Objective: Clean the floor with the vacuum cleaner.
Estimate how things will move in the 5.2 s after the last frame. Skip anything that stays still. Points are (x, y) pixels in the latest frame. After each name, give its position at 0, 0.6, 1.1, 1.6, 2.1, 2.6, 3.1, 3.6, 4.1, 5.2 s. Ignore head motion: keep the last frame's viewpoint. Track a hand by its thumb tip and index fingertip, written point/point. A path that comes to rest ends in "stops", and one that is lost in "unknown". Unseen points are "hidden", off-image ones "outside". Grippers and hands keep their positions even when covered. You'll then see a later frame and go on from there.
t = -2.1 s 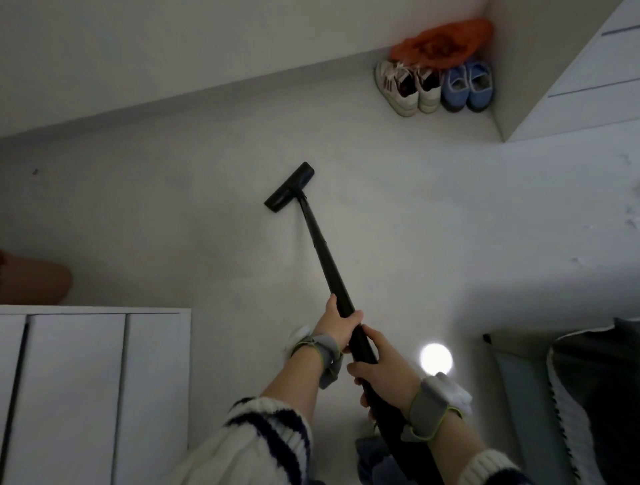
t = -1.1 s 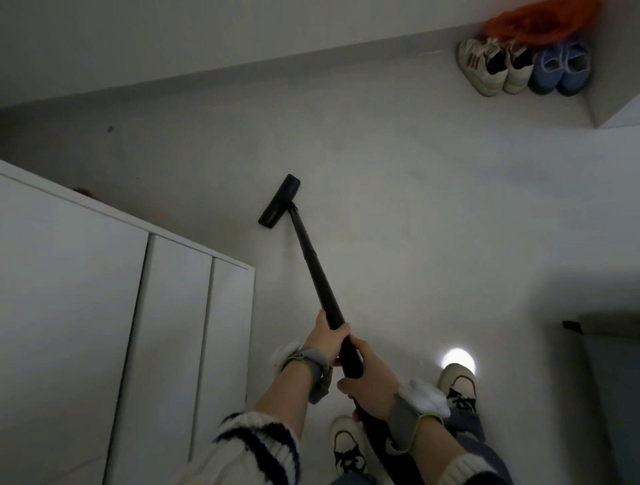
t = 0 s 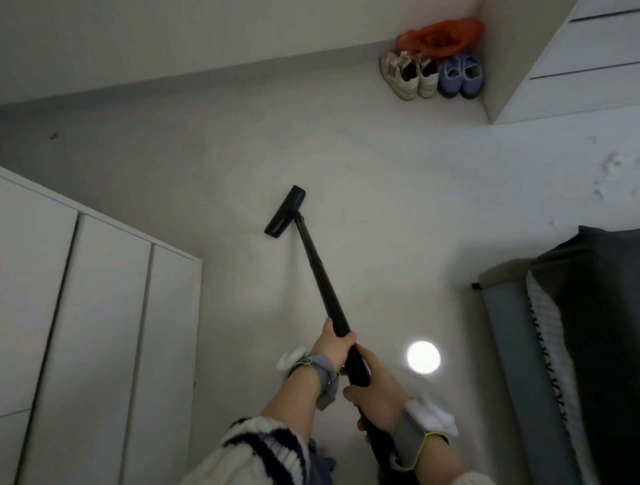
black vacuum cleaner wand with floor nozzle: (329, 295) (389, 296) (360, 294) (364, 284) (340, 279) (434, 288) (431, 242) (375, 156) (384, 134) (463, 171)
left hand: (355, 332)/(337, 316) (409, 339)/(391, 323) (379, 340)/(359, 319) (370, 330)/(358, 308) (342, 320)/(330, 299) (441, 335)/(416, 310) (440, 280)/(414, 265) (375, 186)/(361, 178) (385, 162)/(372, 153) (456, 200)/(445, 187)
right hand: (353, 388)/(349, 340) (410, 403)/(407, 350) (373, 399)/(375, 347) (346, 381)/(363, 337) (311, 366)/(334, 327) (423, 386)/(435, 340) (431, 317)/(437, 283) (365, 198)/(379, 177) (372, 172)/(385, 156) (436, 209)/(460, 193)

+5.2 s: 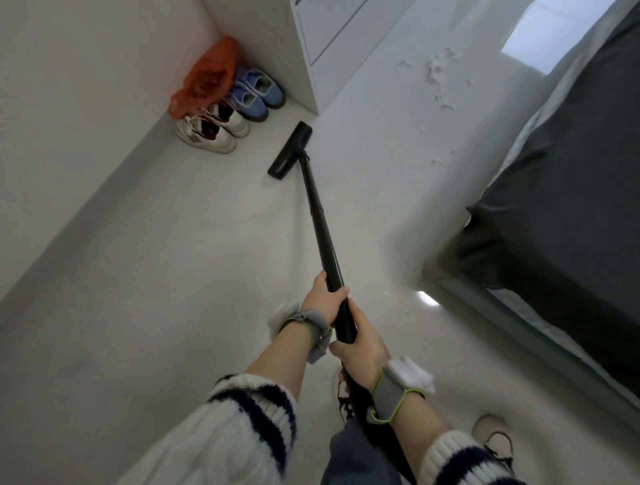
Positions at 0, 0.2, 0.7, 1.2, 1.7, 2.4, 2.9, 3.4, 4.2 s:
black vacuum cleaner wand with floor nozzle: (329, 258) (380, 278) (482, 364) (392, 441) outside outside outside (353, 415) (408, 305)
left hand: (348, 287)/(327, 270) (400, 313)/(374, 293) (518, 407)/(468, 375) outside/(392, 447) outside outside outside (369, 461)/(347, 423) (405, 354)/(392, 315)
right hand: (337, 345)/(345, 293) (396, 384)/(399, 321) outside/(527, 427) outside outside outside outside outside (353, 406)/(390, 359)

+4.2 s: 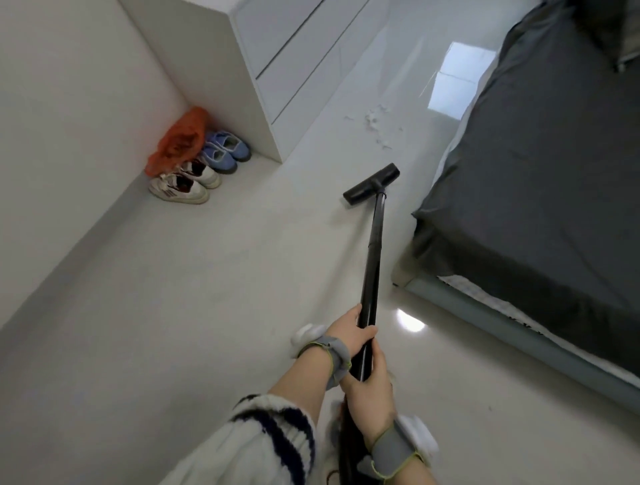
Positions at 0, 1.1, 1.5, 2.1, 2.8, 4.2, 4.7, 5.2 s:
black vacuum cleaner wand with floor nozzle: (371, 285) (319, 282) (264, 258) (313, 225) (368, 199) (344, 120) (351, 108) (366, 108)
left hand: (376, 327)/(362, 302) (308, 327)/(308, 299) (252, 296)/(259, 274) (304, 258)/(305, 238) (364, 225)/(358, 215) (342, 142)/(336, 136) (349, 129)/(343, 124) (364, 132)/(359, 126)
right hand: (339, 371)/(364, 330) (255, 362)/(297, 330) (188, 320)/(230, 289) (252, 279)/(293, 255) (325, 250)/(357, 224) (314, 152)/(336, 135) (321, 135)/(343, 121) (332, 137)/(355, 122)

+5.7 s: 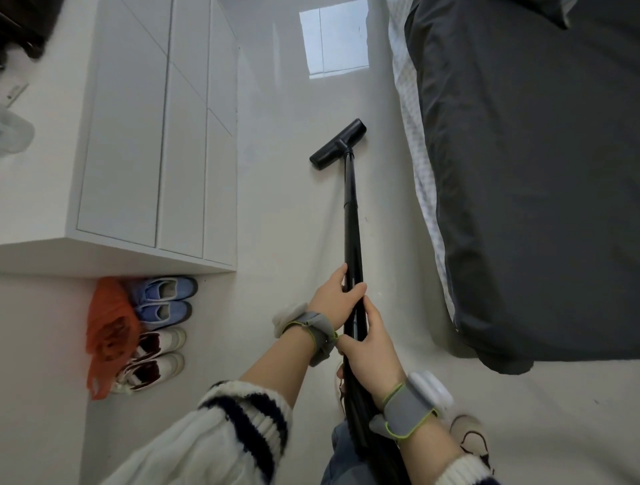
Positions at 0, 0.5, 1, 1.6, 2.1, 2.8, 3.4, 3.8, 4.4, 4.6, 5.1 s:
black vacuum cleaner wand with floor nozzle: (353, 252) (353, 190) (404, 232) (472, 332) (455, 333) (369, 221) (312, 188) (328, 220) (429, 254) (429, 251) (372, 196)
left hand: (364, 282)/(345, 262) (355, 217)/(346, 203) (407, 264)/(391, 244) (489, 395)/(463, 364) (470, 399)/(447, 367) (374, 256)/(361, 241) (324, 214)/(310, 204) (343, 255)/(328, 241) (450, 297)/(422, 282) (449, 295)/(420, 280) (384, 221)/(366, 221)
right hand: (338, 340)/(353, 286) (335, 244)/(352, 214) (383, 292)/(398, 259) (462, 444)/(477, 383) (454, 448)/(468, 385) (356, 288)/(373, 251) (316, 242)/(326, 210) (336, 288)/(343, 248) (460, 346)/(443, 300) (458, 337)/(442, 296) (375, 252)/(387, 219)

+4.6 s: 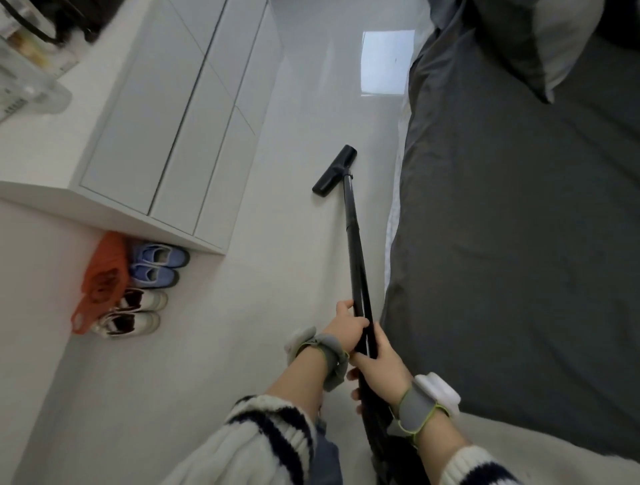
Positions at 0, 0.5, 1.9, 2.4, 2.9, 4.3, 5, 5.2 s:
black vacuum cleaner wand with floor nozzle: (358, 276) (330, 215) (367, 269) (305, 308) (202, 307) (319, 313) (265, 190) (276, 171)
left hand: (364, 320)/(349, 300) (333, 240)/(323, 237) (373, 318)/(363, 286) (294, 355)/(298, 318) (178, 347)/(199, 311) (312, 364)/(311, 338) (255, 222)/(260, 206) (271, 204)/(269, 193)
right hand: (353, 357)/(355, 319) (317, 265)/(340, 239) (350, 345)/(368, 310) (259, 370)/(294, 342) (141, 351)/(178, 335) (280, 383)/(306, 353) (224, 227)/(236, 221) (244, 209)/(254, 203)

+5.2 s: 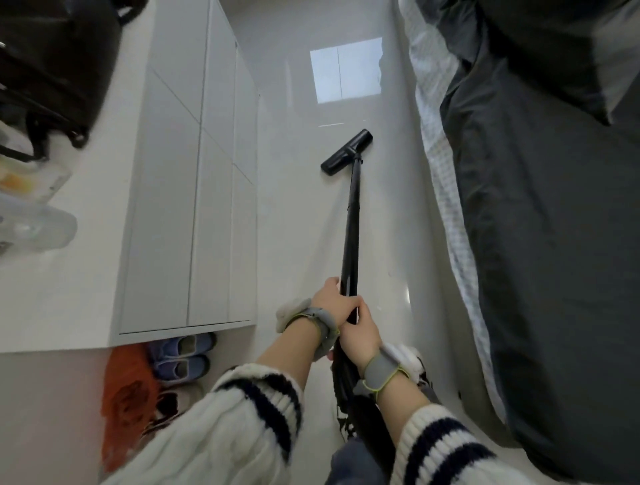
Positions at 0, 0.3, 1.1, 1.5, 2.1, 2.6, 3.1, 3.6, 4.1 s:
black vacuum cleaner wand with floor nozzle: (351, 257) (359, 215) (390, 155) (346, 175) (369, 162) (401, 148) (354, 172) (335, 200) (334, 267)
left hand: (358, 296)/(340, 278) (362, 253)/(354, 240) (394, 184)/(385, 176) (362, 205)/(348, 199) (377, 189)/(362, 177) (401, 179)/(391, 166) (365, 203)/(349, 191) (349, 241)/(335, 220) (357, 311)/(338, 286)
right hand: (335, 315)/(338, 300) (346, 261)/(358, 240) (379, 192)/(382, 180) (352, 221)/(358, 199) (366, 202)/(375, 185) (392, 188)/(403, 173) (357, 217)/(365, 197) (344, 251)/(351, 226) (353, 333)/(356, 293)

